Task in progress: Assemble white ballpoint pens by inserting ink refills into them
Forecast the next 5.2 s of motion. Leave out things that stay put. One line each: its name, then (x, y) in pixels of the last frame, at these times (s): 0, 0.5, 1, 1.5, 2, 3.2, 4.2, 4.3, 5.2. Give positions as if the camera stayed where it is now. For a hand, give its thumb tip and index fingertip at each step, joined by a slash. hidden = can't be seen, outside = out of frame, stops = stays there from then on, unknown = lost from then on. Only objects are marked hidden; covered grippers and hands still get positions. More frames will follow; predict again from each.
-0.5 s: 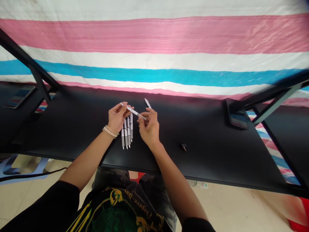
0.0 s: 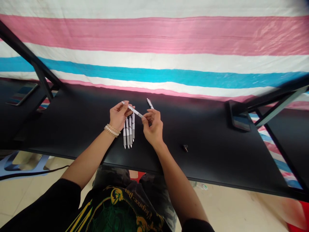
white ballpoint pen with grey grip: (136, 112) (124, 116) (119, 116) (125, 114) (149, 110) (149, 107) stops
white ballpoint pen with grey grip: (133, 128) (133, 128) (133, 128) (133, 128) (133, 128) (137, 113) (137, 111) (137, 111) (135, 108)
left hand: (128, 102)/(129, 103) (119, 98)/(122, 103) (112, 99)/(117, 102) (114, 97)/(126, 103) (119, 99)/(127, 102) (129, 102)/(131, 101) (126, 101)/(128, 102) (127, 101)/(128, 102) (122, 99)/(123, 101)
right hand: (144, 117)/(148, 110) (143, 116)/(148, 111) (144, 115)/(145, 114) (131, 128)/(128, 122) (148, 118)/(148, 114) (143, 116)/(140, 119) (144, 116)/(144, 111) (144, 116)/(143, 112) (149, 115)/(143, 113)

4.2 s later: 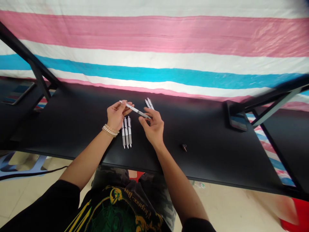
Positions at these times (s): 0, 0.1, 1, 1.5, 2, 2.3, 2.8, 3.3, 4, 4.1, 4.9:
white ballpoint pen with grey grip: (137, 111) (137, 111) (135, 107) (137, 111) (136, 111) (135, 111) (125, 117) (123, 116) (136, 109) (132, 112) (129, 115)
left hand: (126, 101)/(128, 102) (126, 101)/(128, 102) (121, 98)/(123, 100) (129, 102)/(130, 103) (127, 101)/(128, 102) (127, 101)/(129, 102) (115, 98)/(119, 106) (113, 101)/(116, 105) (116, 95)/(129, 100) (118, 96)/(125, 102) (116, 97)/(124, 102)
right hand: (143, 116)/(143, 111) (143, 115)/(143, 111) (148, 115)/(143, 112) (145, 118)/(145, 111) (144, 116)/(148, 111) (146, 116)/(147, 114) (133, 125)/(131, 122) (131, 125)/(131, 121) (144, 118)/(141, 115) (141, 120)/(138, 117) (138, 122)/(135, 119)

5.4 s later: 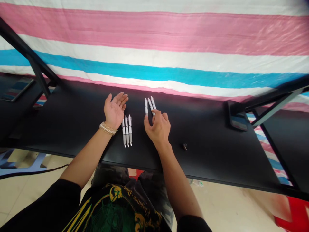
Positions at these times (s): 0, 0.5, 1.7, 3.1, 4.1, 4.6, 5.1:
white ballpoint pen with grey grip: (130, 130) (138, 125) (137, 111) (131, 103) (137, 110) (137, 110) (136, 112)
left hand: (110, 93)/(123, 93) (123, 98)/(126, 100) (128, 100)/(129, 101) (121, 98)/(121, 99) (131, 101)/(131, 102) stops
right hand: (146, 117)/(149, 111) (137, 129)/(136, 128) (144, 117)/(142, 112) (151, 113)/(146, 111) (147, 118)/(145, 108) (146, 116)/(151, 108) (145, 116)/(149, 110)

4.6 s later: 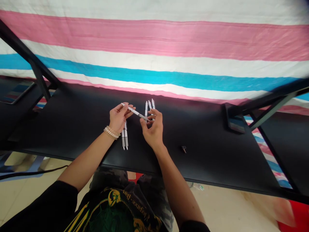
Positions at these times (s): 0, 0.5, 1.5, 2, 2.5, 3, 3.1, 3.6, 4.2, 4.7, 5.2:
white ballpoint pen with grey grip: (136, 112) (134, 115) (121, 118) (122, 120) (133, 115) (139, 114) stops
white ballpoint pen with grey grip: (126, 135) (126, 135) (126, 135) (126, 135) (126, 135) (125, 133) (127, 132) (134, 119) (137, 114) stops
left hand: (128, 103)/(129, 104) (129, 104)/(129, 104) (116, 99)/(121, 104) (114, 100)/(120, 105) (116, 98)/(131, 101) (112, 99)/(121, 99) (114, 99)/(121, 100) (129, 103)/(133, 104) (128, 103)/(129, 103) stops
right hand: (144, 119)/(149, 110) (144, 118)/(148, 112) (139, 120)/(143, 114) (141, 119)/(143, 115) (135, 125)/(134, 118) (126, 141)/(127, 140) (126, 140)/(128, 141) (136, 126)/(138, 124) (141, 119)/(140, 117) (143, 118)/(144, 115) (143, 119)/(143, 114)

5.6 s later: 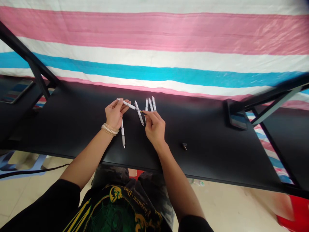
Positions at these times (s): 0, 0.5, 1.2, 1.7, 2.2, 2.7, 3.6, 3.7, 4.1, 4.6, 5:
white ballpoint pen with grey grip: (134, 108) (137, 110) (137, 111) (135, 110) (135, 112) (122, 119) (138, 112) (139, 112) (134, 108) stops
white ballpoint pen with grey grip: (123, 133) (123, 133) (123, 133) (123, 133) (123, 133) (123, 133) (123, 133) (123, 133) (123, 133) (129, 122) (129, 118)
left hand: (123, 99)/(123, 100) (129, 101)/(129, 102) (129, 101)/(129, 103) (128, 101)/(128, 102) (129, 101)/(129, 101) (115, 100)/(118, 103) (117, 96)/(130, 96) (115, 96)/(127, 95) (114, 98)/(119, 99) (120, 100)/(121, 101) (130, 103)/(131, 102)
right hand: (148, 115)/(142, 111) (145, 117)/(141, 109) (144, 116)/(148, 109) (145, 117)/(147, 111) (143, 117)/(143, 114) (140, 117)/(144, 112) (141, 121)/(143, 111) (144, 119)/(147, 110) (128, 133)/(125, 126) (132, 130)/(130, 128) (133, 126)/(132, 124)

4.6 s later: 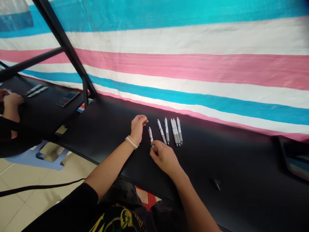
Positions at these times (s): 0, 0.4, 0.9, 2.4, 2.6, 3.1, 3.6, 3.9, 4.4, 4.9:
white ballpoint pen with grey grip: (152, 140) (153, 136) (155, 137) (159, 132) stops
left hand: (146, 117)/(146, 118) (154, 121)/(155, 121) (157, 122)/(159, 124) (158, 125)/(157, 123) (158, 125)/(157, 123) (157, 125)/(158, 123) (157, 125)/(158, 123) (157, 126)/(159, 125) stops
right hand: (153, 148)/(151, 146) (155, 144)/(154, 142) (155, 144)/(154, 143) (164, 139)/(162, 136) stops

